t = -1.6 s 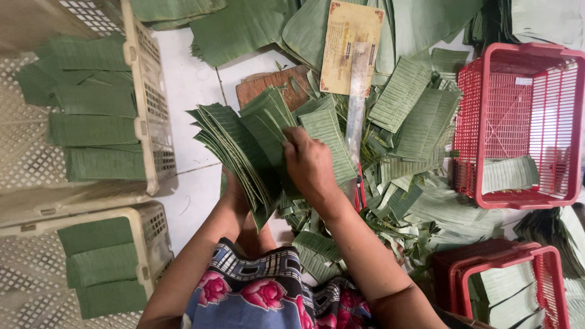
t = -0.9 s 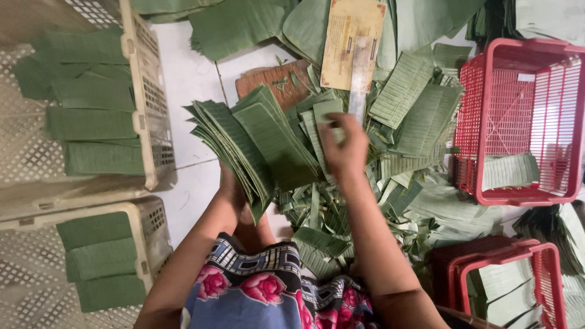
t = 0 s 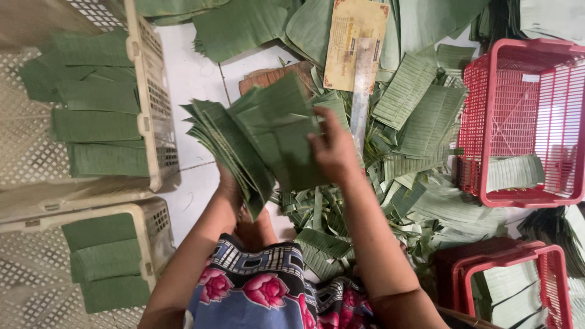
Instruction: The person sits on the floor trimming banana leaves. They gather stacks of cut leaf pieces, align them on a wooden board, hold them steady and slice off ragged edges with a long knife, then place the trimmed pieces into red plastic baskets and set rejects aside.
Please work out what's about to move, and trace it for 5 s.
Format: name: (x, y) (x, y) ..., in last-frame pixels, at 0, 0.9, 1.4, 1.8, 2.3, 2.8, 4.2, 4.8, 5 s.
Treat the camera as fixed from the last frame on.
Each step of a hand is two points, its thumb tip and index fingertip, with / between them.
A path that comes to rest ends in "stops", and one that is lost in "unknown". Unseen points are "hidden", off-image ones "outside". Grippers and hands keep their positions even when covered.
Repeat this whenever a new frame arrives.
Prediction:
loose bundle of banana leaf pieces: (245, 151) (249, 148) (248, 149) (253, 148) (251, 151) (251, 150) (251, 139) (252, 151) (252, 154)
thick stack of banana leaf strips: (335, 110) (335, 110) (335, 110) (335, 110) (335, 110) (335, 110) (335, 110) (335, 110) (321, 128)
left hand: (223, 131)/(253, 128) (240, 131)/(265, 132) (218, 132)/(243, 129) (234, 140)/(260, 143) (237, 138)/(265, 138) (243, 135)/(262, 134) (227, 135)/(252, 131) (229, 133)/(248, 132) (215, 136)/(237, 133)
right hand: (311, 138)/(316, 112) (284, 147)/(281, 123) (343, 131)/(353, 109) (251, 173)/(260, 141) (282, 151)/(265, 127) (267, 153)/(264, 120) (249, 172)/(262, 131) (287, 146)/(289, 111) (332, 131)/(338, 101)

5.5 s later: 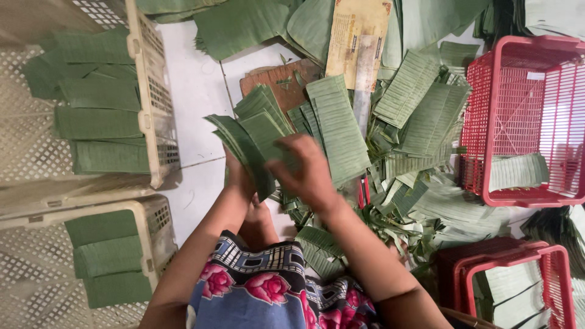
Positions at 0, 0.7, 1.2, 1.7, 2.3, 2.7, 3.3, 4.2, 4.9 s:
loose bundle of banana leaf pieces: (257, 140) (266, 139) (272, 142) (275, 139) (269, 150) (266, 146) (277, 151) (279, 156) (272, 155)
left hand: (230, 130)/(252, 127) (235, 128)/(261, 119) (252, 133)/(252, 120) (245, 131)/(251, 119) (247, 138)/(262, 128) (230, 134)/(252, 126) (258, 136)/(266, 124) (273, 153)/(265, 131) (259, 145)/(256, 129)
right hand: (277, 159)/(284, 140) (290, 144)/(292, 128) (294, 133)/(296, 131) (316, 128)/(315, 117) (288, 141)/(288, 136) (284, 141)/(285, 137) (316, 130)/(325, 118) (287, 132)/(291, 119) (350, 93)/(359, 80)

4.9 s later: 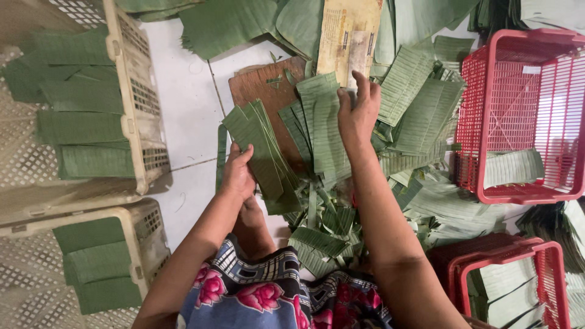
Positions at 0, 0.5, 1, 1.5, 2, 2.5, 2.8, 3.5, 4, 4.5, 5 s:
loose bundle of banana leaf pieces: (264, 156) (210, 161) (195, 162) stops
thick stack of banana leaf strips: (320, 130) (320, 130) (320, 127) (315, 139) (299, 136) (286, 146) (290, 141) (269, 134) (279, 130) (285, 139) (298, 129)
left hand: (251, 145)/(248, 129) (204, 145)/(193, 135) (259, 146)/(241, 133) (290, 147)/(301, 149) (300, 161)/(304, 151) (304, 163)/(310, 151) (301, 166)/(304, 150) (266, 148)/(229, 119) (258, 136)/(252, 116) (283, 167)/(251, 115) (271, 141)/(260, 103)
right hand: (342, 91)/(351, 77) (292, 136)/(309, 112) (311, 142)/(343, 106) (305, 143)/(338, 122) (301, 149)/(331, 127) (302, 146)/(332, 125) (301, 149)/(330, 125) (306, 143)/(317, 102) (297, 154)/(296, 110) (297, 140)/(293, 114) (286, 138)/(273, 114)

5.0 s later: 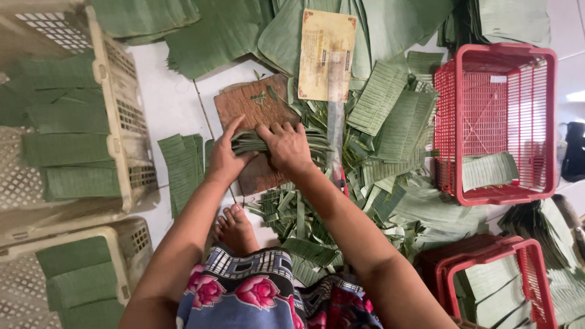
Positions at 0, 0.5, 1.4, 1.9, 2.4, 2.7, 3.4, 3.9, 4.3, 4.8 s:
thick stack of banana leaf strips: (277, 143) (282, 145) (277, 140) (274, 139) (268, 138) stops
long metal ruler: (335, 126) (335, 126) (335, 126) (335, 126) (335, 126) (335, 126) (335, 126) (357, 121) (272, 159) (276, 155)
left hand: (258, 154)/(246, 118) (257, 158)/(257, 137) (247, 147)/(239, 124) (246, 143)/(240, 131) (246, 113)/(220, 80) (244, 128)/(244, 109) (265, 157)/(262, 135) (266, 156)/(263, 135) (266, 156)/(253, 120) (263, 157)/(255, 121)
right hand: (273, 151)/(259, 128) (303, 161)/(331, 116) (304, 156)/(315, 139) (302, 157)/(311, 143) (279, 166)/(285, 155) (273, 167)/(279, 160) (333, 163)/(344, 158) (352, 156)/(355, 155) (290, 175)/(299, 179) (372, 156)/(378, 155)

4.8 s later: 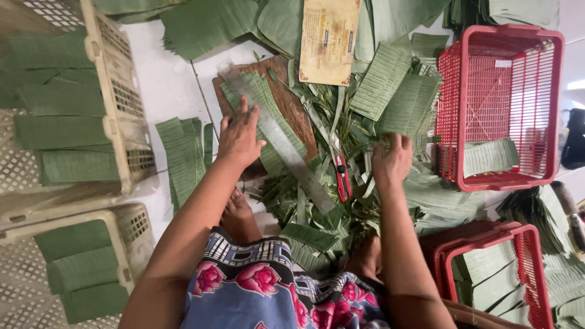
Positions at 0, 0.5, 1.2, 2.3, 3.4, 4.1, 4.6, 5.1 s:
thick stack of banana leaf strips: (266, 123) (266, 124) (264, 123) (263, 124) (263, 123) (263, 124) (263, 123) (251, 106)
red utility knife: (342, 175) (355, 156) (314, 166) (315, 165) (314, 164) (315, 164) (315, 162) (272, 102)
left hand: (263, 143)/(254, 106) (263, 144)/(258, 104) (270, 156)/(255, 105) stops
right hand: (373, 143)/(379, 141) (351, 168)/(355, 157) (295, 181)/(305, 178) (296, 181)/(305, 179) (296, 181)/(307, 180) (296, 181)/(307, 180) (297, 179)/(309, 173) (268, 119)/(280, 118)

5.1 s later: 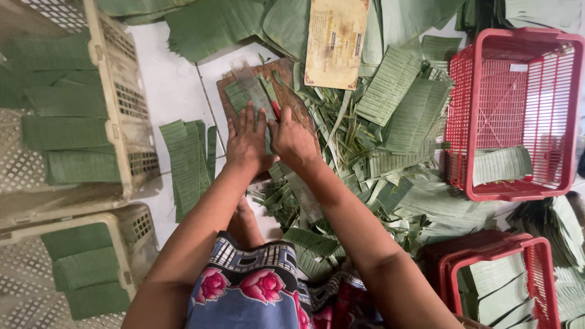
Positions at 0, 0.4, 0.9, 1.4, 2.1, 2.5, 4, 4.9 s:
thick stack of banana leaf strips: (256, 108) (255, 108) (254, 107) (267, 119) (269, 125) (261, 110) (271, 124) (263, 114)
red utility knife: (275, 109) (274, 107) (271, 104) (286, 136) (321, 188) (274, 104) (321, 191) (273, 107)
right hand: (272, 122)/(285, 120) (272, 118)/(284, 115) (268, 113)/(280, 110) (285, 148)/(295, 144) (314, 196)/(323, 185) (272, 115)/(283, 108) (316, 198)/(324, 186) (269, 112)/(282, 84)

